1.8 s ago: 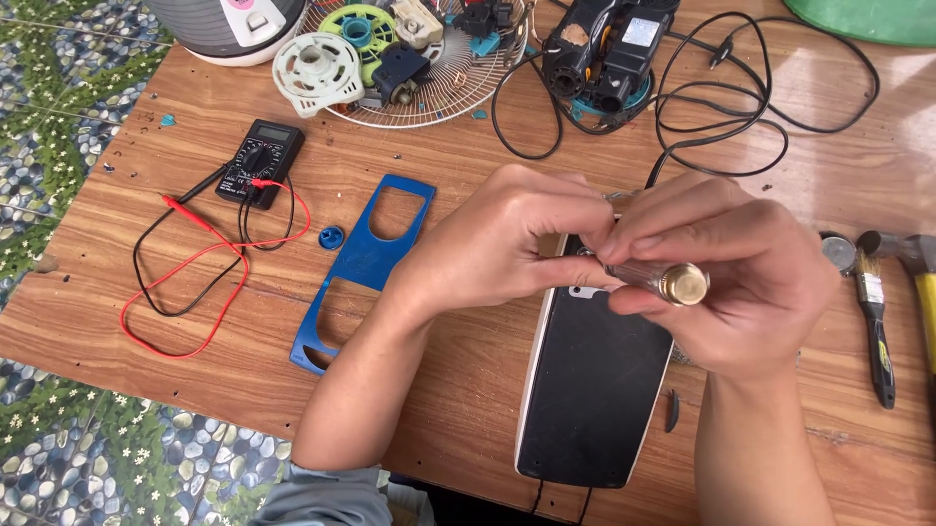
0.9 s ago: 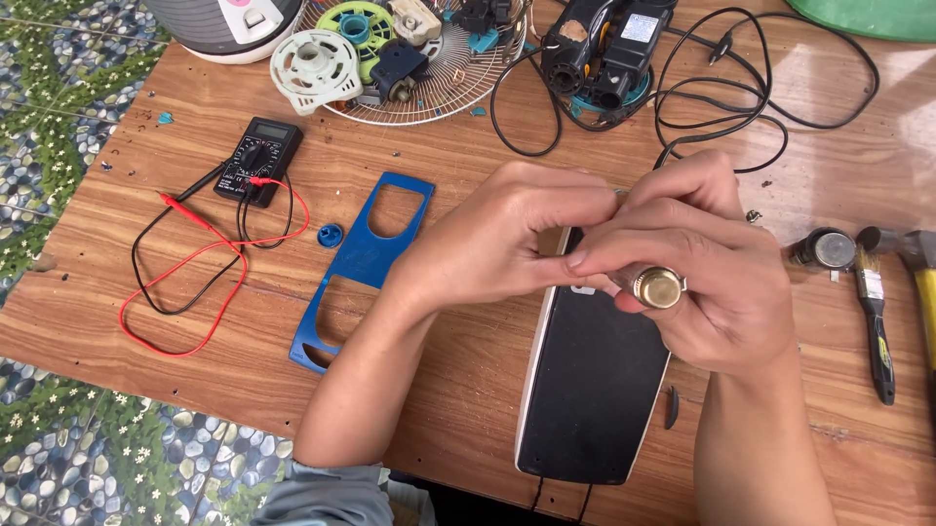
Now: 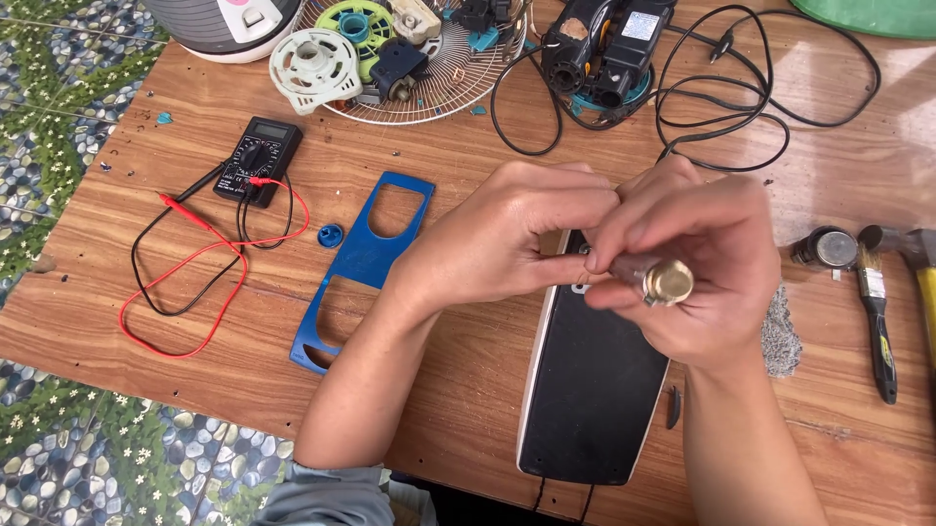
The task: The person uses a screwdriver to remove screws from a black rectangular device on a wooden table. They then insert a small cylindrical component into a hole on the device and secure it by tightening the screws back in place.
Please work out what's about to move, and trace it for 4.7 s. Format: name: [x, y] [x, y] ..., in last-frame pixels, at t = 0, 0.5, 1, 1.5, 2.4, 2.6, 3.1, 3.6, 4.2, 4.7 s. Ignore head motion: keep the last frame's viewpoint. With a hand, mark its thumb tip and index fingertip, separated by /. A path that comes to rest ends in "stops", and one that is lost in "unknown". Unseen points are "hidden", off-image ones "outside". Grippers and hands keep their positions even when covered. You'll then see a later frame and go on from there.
clear-handled screwdriver with brass cap: [636, 272] [640, 282] [640, 284] [637, 267] [616, 289] [651, 269] [763, 204] [793, 356] [893, 348] [721, 257]
left hand: [623, 256]/[586, 260] [622, 261]/[561, 261] [615, 266]/[603, 281] [627, 254]/[582, 259] [622, 249]/[563, 252] [622, 308]/[616, 258] [597, 263]/[579, 252] [575, 250]/[565, 257] [592, 255]/[584, 238] [600, 282]/[590, 253]
right hand: [590, 296]/[650, 241] [653, 296]/[573, 261] [599, 279]/[614, 250] [601, 298]/[652, 242] [638, 290]/[567, 272] [666, 269]/[591, 264] [737, 246]/[708, 194] [788, 342]/[748, 373] [836, 351]/[834, 287] [658, 284]/[693, 240]

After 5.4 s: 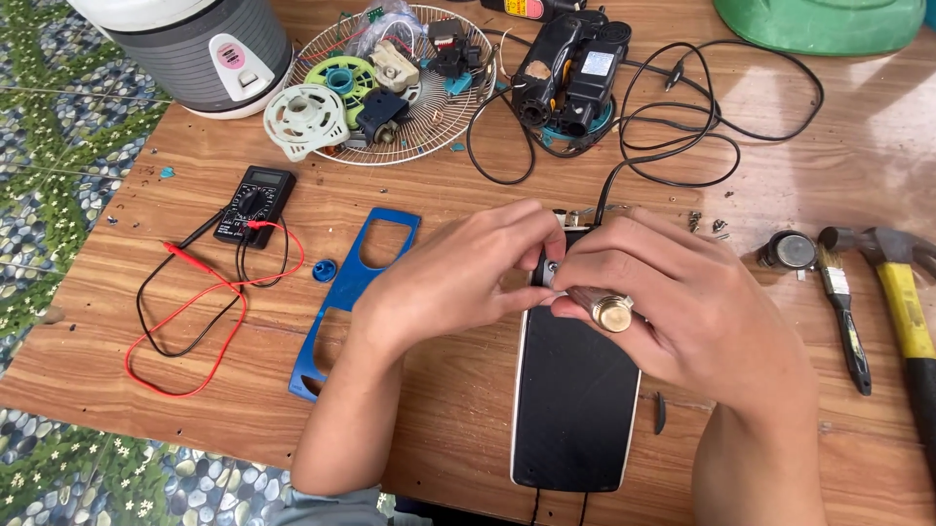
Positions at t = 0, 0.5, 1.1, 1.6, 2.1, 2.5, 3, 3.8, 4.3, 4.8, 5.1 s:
clear-handled screwdriver with brass cap: [589, 298] [572, 311] [604, 288] [581, 322] [639, 341] [619, 286] [573, 303] [553, 303] [597, 296] [556, 310] [573, 304]
left hand: [551, 299]/[545, 267] [549, 274]/[577, 271] [556, 274]/[579, 268] [542, 273]/[555, 294] [568, 275]/[543, 275] [565, 279]/[538, 261] [563, 278]/[549, 272] [543, 271]/[527, 280] [558, 278]/[556, 276] [552, 270]/[532, 279] [534, 278]/[539, 284]
right hand: [559, 299]/[564, 285] [602, 282]/[548, 288] [554, 321]/[657, 256] [595, 292]/[546, 310] [561, 336]/[578, 313] [575, 288]/[620, 261] [540, 305]/[561, 272] [572, 314]/[531, 280] [587, 313]/[582, 281] [562, 331]/[533, 292] [583, 319]/[551, 292]

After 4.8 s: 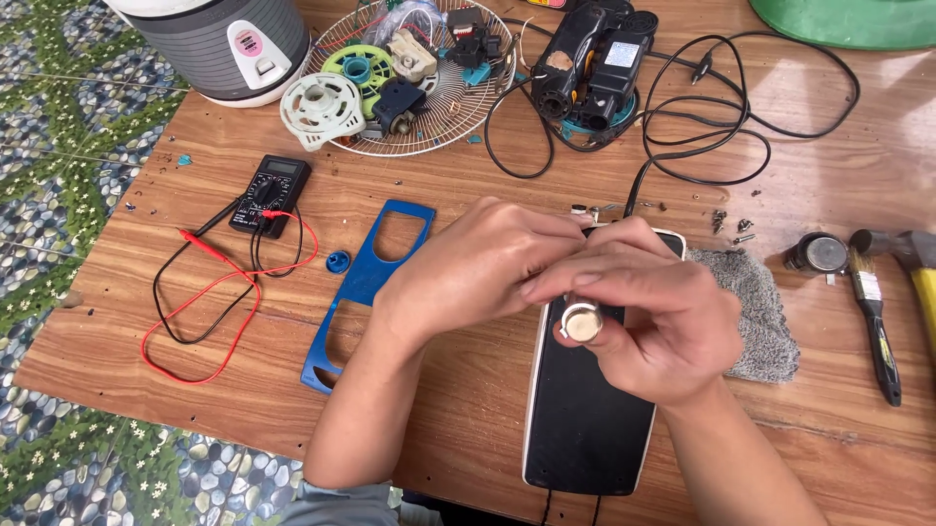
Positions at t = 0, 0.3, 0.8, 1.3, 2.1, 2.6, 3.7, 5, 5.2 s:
clear-handled screwdriver with brass cap: [581, 313] [601, 308] [588, 310] [613, 280] [609, 296] [587, 286] [615, 292] [608, 314] [601, 308]
left hand: [575, 271]/[554, 280] [555, 278]/[561, 284] [585, 268]/[542, 275] [591, 279]/[580, 266] [584, 278]/[561, 274] [578, 273]/[549, 276] [567, 279]/[545, 279] [575, 271]/[550, 280] [588, 276]/[554, 278]
right hand: [589, 336]/[556, 293] [612, 325]/[576, 294] [585, 335]/[579, 277] [578, 309]/[671, 261] [562, 321]/[654, 252] [603, 302]/[584, 261] [583, 302]/[566, 277] [573, 329]/[590, 291] [613, 321]/[559, 281]

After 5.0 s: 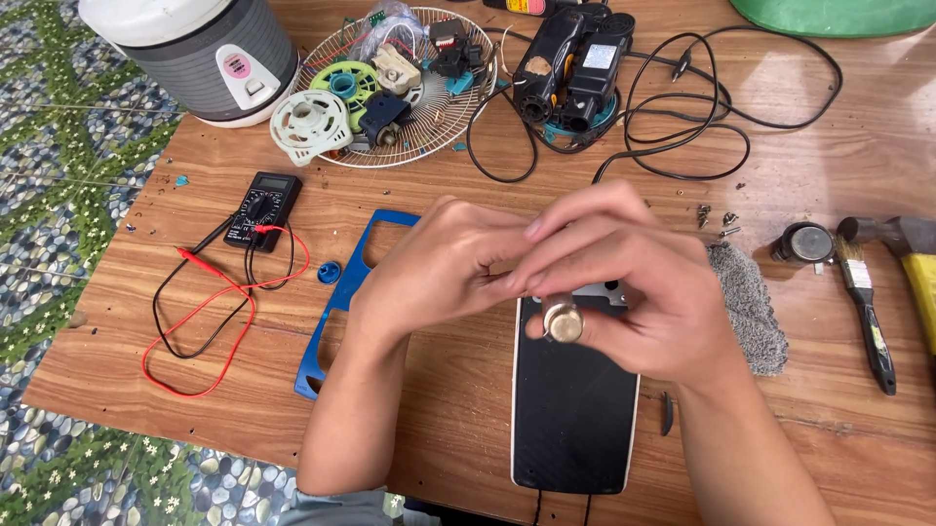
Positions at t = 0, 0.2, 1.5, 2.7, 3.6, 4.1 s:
clear-handled screwdriver with brass cap: [559, 311] [551, 306] [548, 291] [581, 211] [589, 216] [585, 217]
left hand: [540, 272]/[514, 281] [549, 275]/[518, 279] [543, 263]/[526, 266] [513, 263]/[513, 262] [518, 269]/[524, 263] [515, 262]/[508, 268]
right hand: [526, 328]/[541, 290] [558, 318]/[514, 281] [567, 307]/[530, 261] [578, 189]/[585, 203] [587, 188]/[591, 210] [586, 185]/[584, 208]

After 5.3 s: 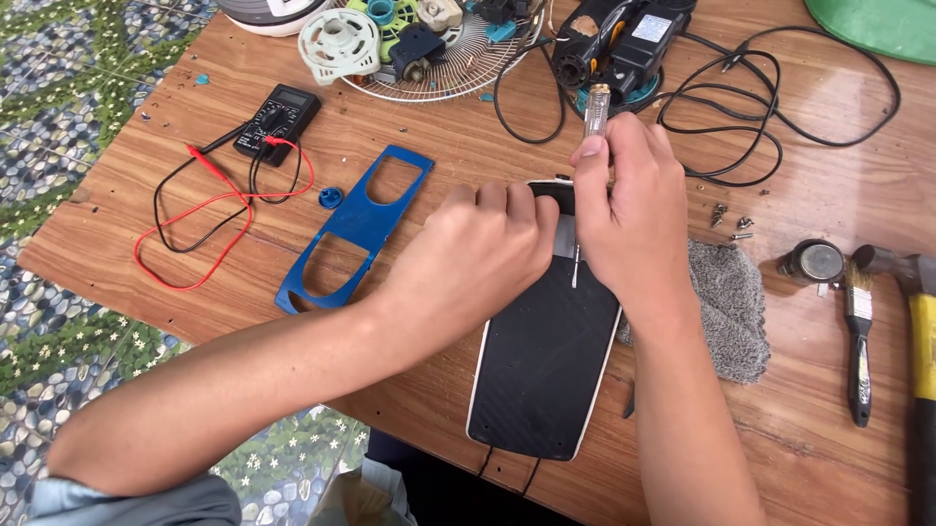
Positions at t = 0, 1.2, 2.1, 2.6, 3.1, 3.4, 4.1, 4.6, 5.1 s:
clear-handled screwdriver with brass cap: [588, 172] [658, 142] [795, 140] [799, 136] [771, 173] [677, 229] [652, 239] [716, 218] [740, 234]
left hand: [519, 212]/[514, 234] [428, 225]/[422, 208] [619, 174]/[599, 162] [601, 181]/[587, 166] stops
right hand: [595, 137]/[589, 169] [655, 106]/[651, 122] [923, 99]/[770, 144] [924, 94]/[782, 157] [850, 160]/[741, 201] [698, 241]/[637, 265] [671, 246]/[608, 280] [775, 222]/[756, 279] [799, 182]/[757, 277]

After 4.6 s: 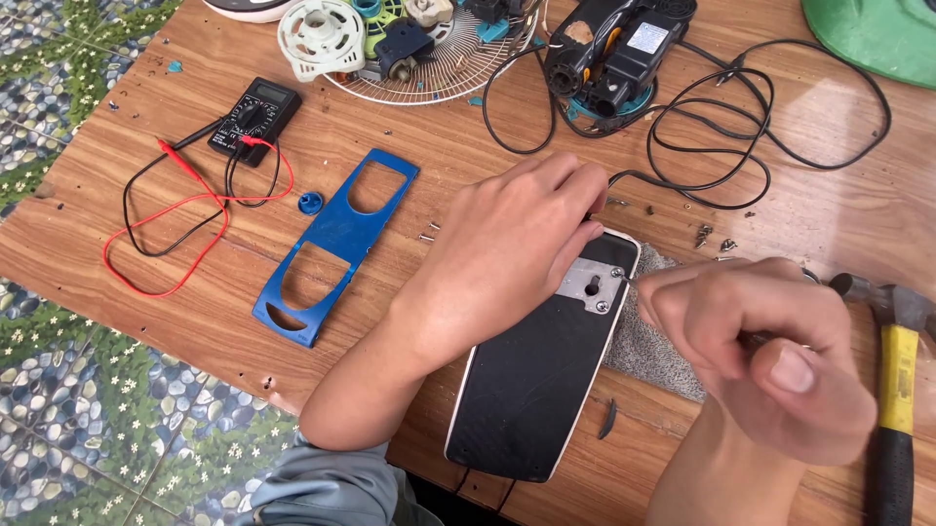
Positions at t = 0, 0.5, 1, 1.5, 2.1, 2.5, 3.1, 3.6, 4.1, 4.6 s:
clear-handled screwdriver with brass cap: [709, 319] [733, 341] [702, 336] [694, 335] [684, 327] [686, 369] [672, 315] [669, 299] [659, 296] [677, 299]
left hand: [595, 229]/[581, 212] [594, 228]/[581, 209] [597, 229]/[584, 211] [593, 227]/[581, 212] [607, 262]/[645, 263] [630, 306]/[653, 311] [631, 295]/[623, 284] [622, 301]/[608, 274] [625, 312]/[616, 293] [630, 296]/[654, 285]
right hand: [771, 360]/[745, 374] [799, 324]/[746, 371] [741, 270]/[733, 299] [759, 266]/[792, 306] [831, 358]/[750, 342] [668, 421]/[729, 373] [621, 344]/[725, 296] [629, 325]/[688, 284] [682, 334]/[754, 291] [687, 330]/[800, 311]

